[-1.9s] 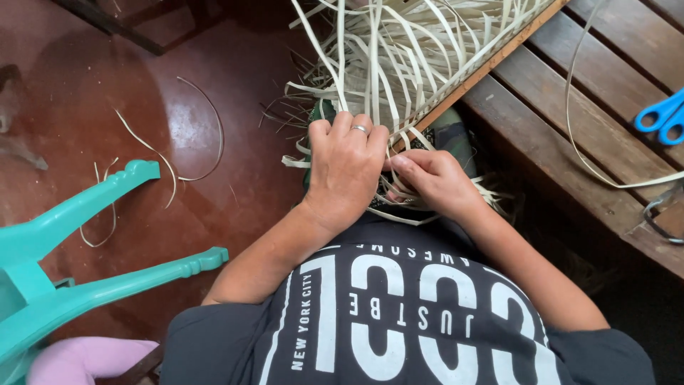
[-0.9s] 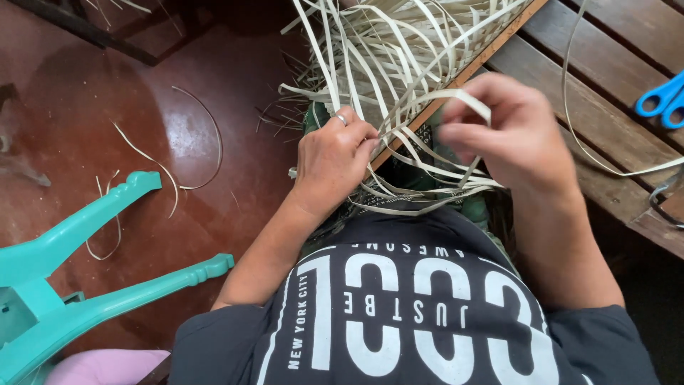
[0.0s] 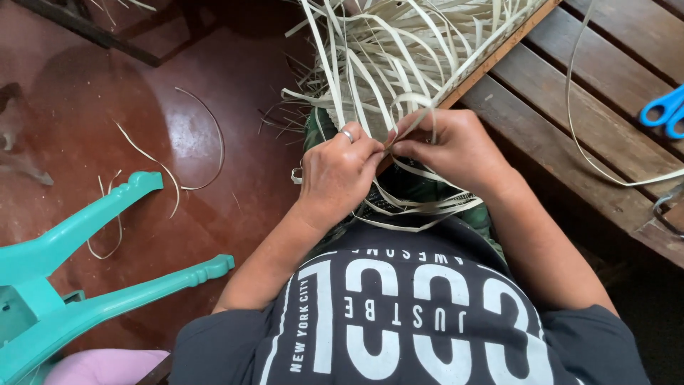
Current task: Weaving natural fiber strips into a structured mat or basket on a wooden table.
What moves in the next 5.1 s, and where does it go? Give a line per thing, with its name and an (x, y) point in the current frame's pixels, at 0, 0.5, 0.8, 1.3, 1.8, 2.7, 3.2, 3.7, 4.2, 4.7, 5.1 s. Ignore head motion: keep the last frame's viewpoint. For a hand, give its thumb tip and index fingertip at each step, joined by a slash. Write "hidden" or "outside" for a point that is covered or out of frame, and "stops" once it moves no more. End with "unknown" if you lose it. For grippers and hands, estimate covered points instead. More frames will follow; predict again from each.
long wooden clamp stick: (440, 107) (431, 120) (430, 122) (427, 123) (426, 121) (427, 123) (428, 120) (427, 121) (426, 121) (436, 111) (426, 118)
left hand: (379, 155)/(377, 154) (380, 152)/(382, 152) (384, 154)/(389, 154) (384, 149)/(381, 154) (358, 146)/(361, 139) (377, 174)/(372, 170) (380, 146)/(374, 146) (387, 146)/(378, 145) (385, 140)/(378, 143) (380, 147)/(374, 146) (378, 138)/(373, 142)
right hand: (394, 150)/(393, 134) (402, 178)/(404, 169) (395, 185)/(398, 179) (392, 168)/(402, 162) (389, 162)/(392, 156) (379, 168)/(394, 162) (383, 167)/(393, 161) (391, 161)/(392, 169) (398, 169)/(395, 173) (414, 131)/(408, 134) (430, 117)/(432, 112)

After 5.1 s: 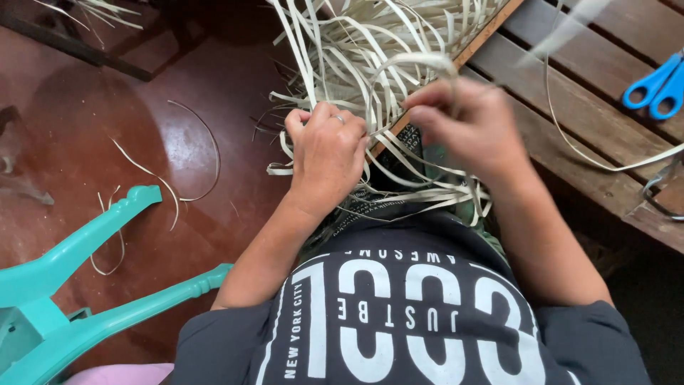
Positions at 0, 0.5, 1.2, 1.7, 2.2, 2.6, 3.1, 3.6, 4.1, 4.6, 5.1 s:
woven mat with loose fiber strips: (385, 62) (386, 53) (385, 58) (387, 68) (387, 59) (379, 68) (351, 87) (335, 98) (326, 97) (321, 101) (323, 102)
long wooden clamp stick: (409, 114) (433, 88) (414, 108) (409, 119) (409, 118) (403, 128) (384, 141) (371, 148) (362, 148) stops
left hand: (363, 137)/(359, 141) (372, 141)/(360, 145) (376, 140)/(369, 145) (367, 137)/(370, 142) (375, 141)/(378, 143) (371, 165)/(368, 165) (345, 187)/(329, 194) (333, 180)/(331, 182) (329, 184)/(323, 188) (332, 185)/(321, 187) (338, 185)/(328, 177)
right hand: (410, 113)/(412, 108) (373, 125)/(383, 119) (395, 155)/(398, 143) (437, 152)/(447, 133) (431, 101)/(428, 111) (412, 114)/(413, 123) (383, 143)/(389, 155) (372, 143)/(431, 81) (362, 142)/(408, 85) (382, 156)/(399, 133) (347, 199)/(346, 194)

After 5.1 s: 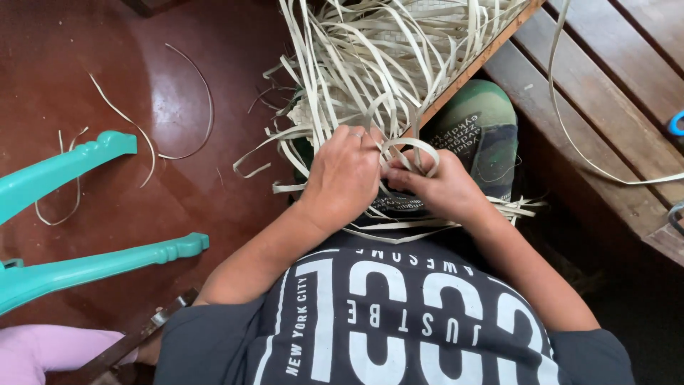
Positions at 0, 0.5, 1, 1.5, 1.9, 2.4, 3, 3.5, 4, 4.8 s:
woven mat with loose fiber strips: (387, 66) (394, 64) (396, 63) (394, 68) (396, 67) (405, 58) (402, 61) (398, 65) (395, 67) (389, 70)
long wooden clamp stick: (415, 127) (415, 128) (413, 130) (409, 135) (416, 128) (427, 112) (412, 128) (417, 122) (412, 131) (423, 119)
left hand: (380, 159)/(371, 149) (383, 152)/(370, 159) (386, 156)/(377, 163) (387, 150)/(376, 153) (395, 148)/(382, 150) (391, 148)/(390, 146) (394, 147)/(384, 149) (404, 145)/(388, 145) unknown
right hand: (387, 176)/(386, 171) (442, 140)/(457, 123) (411, 141)/(419, 137) (426, 155)/(435, 149) (398, 148)/(397, 143) (399, 149)/(406, 137) (440, 193)/(449, 138) (411, 204)/(414, 178) (530, 228)/(535, 253) (387, 166)/(383, 102)

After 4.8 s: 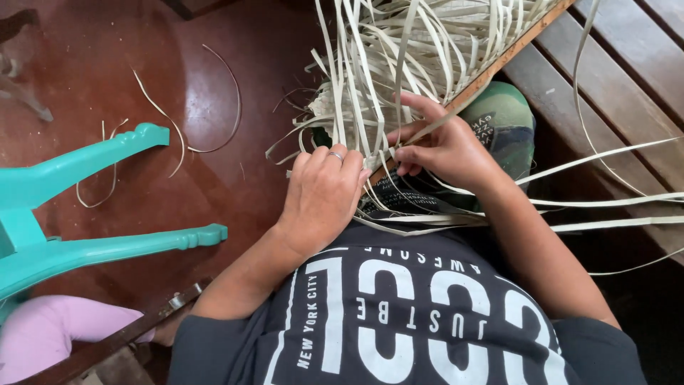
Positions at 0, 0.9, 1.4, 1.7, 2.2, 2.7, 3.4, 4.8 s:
woven mat with loose fiber strips: (406, 62) (405, 73) (404, 72) (410, 64) (409, 57) (412, 64) (408, 66) (420, 55)
long wooden clamp stick: (440, 115) (435, 118) (433, 121) (435, 119) (441, 114) (434, 124) (428, 126) (442, 109)
left hand: (366, 167)/(350, 173) (323, 178)/(318, 181) (212, 176)/(230, 147) (356, 158)/(361, 153) (347, 154)/(352, 164) (358, 157)/(365, 156) (361, 163)/(368, 153) (398, 166)/(385, 156)
right hand: (400, 157)/(400, 94) (386, 153)/(384, 143) (391, 152)/(388, 137) (415, 153)/(421, 145) (359, 138)/(368, 138) (392, 211)/(393, 209) (591, 183)/(596, 167) (416, 127)/(415, 123)

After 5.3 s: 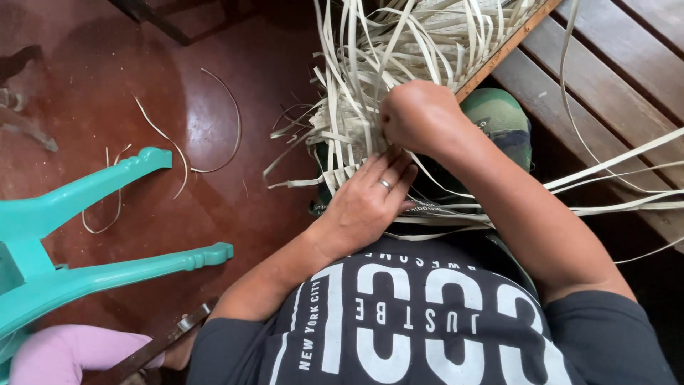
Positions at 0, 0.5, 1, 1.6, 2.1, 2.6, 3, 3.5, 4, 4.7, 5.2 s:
woven mat with loose fiber strips: (404, 64) (407, 67) (411, 71) (416, 66) (411, 69) (412, 67) (412, 67) (408, 71) (394, 70) (379, 77) (383, 102)
long wooden clamp stick: (438, 118) (436, 120) (439, 123) (442, 119) (436, 128) (441, 120) (443, 116) (438, 118) (434, 115) (421, 117) (400, 140)
left hand: (419, 199)/(415, 167) (413, 201)/(407, 165) (437, 237)/(447, 231) (368, 128)/(324, 81) (281, 274)/(268, 240) (343, 139)/(333, 134) (385, 160)/(389, 166) (284, 149)/(279, 139) (172, 159)/(171, 139) (372, 158)/(369, 167) (354, 161)/(362, 176)
right hand: (387, 124)/(394, 122) (385, 148)/(383, 151) (417, 150)/(401, 150) (403, 139)/(406, 128) (463, 15)/outside (399, 147)/(403, 148) (403, 150)/(405, 151) (396, 151)/(399, 152) (395, 149)/(393, 153) (395, 141)/(389, 141) (407, 223)/(398, 213)

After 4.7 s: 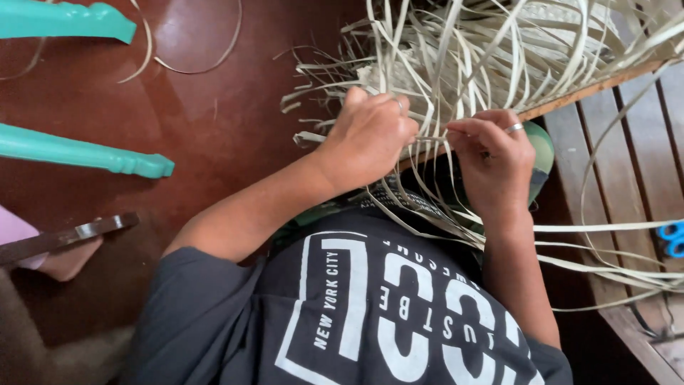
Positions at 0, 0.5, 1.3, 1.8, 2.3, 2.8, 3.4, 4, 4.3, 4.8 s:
woven mat with loose fiber strips: (470, 59) (464, 87) (475, 81) (480, 73) (484, 72) (489, 69) (490, 76) (495, 71) (504, 71) (501, 73)
long wooden clamp stick: (513, 120) (476, 132) (480, 130) (485, 128) (487, 128) (495, 125) (494, 128) (500, 126) (511, 124) (507, 127)
left hand: (416, 137)/(405, 145) (396, 133)/(399, 151) (386, 138)/(395, 155) (405, 151)/(406, 159) (405, 156)/(403, 160) (410, 157)/(401, 165) (416, 154)/(411, 160) (421, 156)/(411, 161) (421, 137)/(420, 149) (430, 160)/(420, 148)
right hand: (450, 131)/(449, 129) (430, 215)/(425, 202) (564, 239)/(572, 222) (450, 154)/(426, 164) (424, 169)/(419, 169) (431, 159)/(442, 143) (432, 161)/(442, 149) (434, 168)/(444, 156) (436, 184)/(444, 175) (420, 188)/(430, 181)

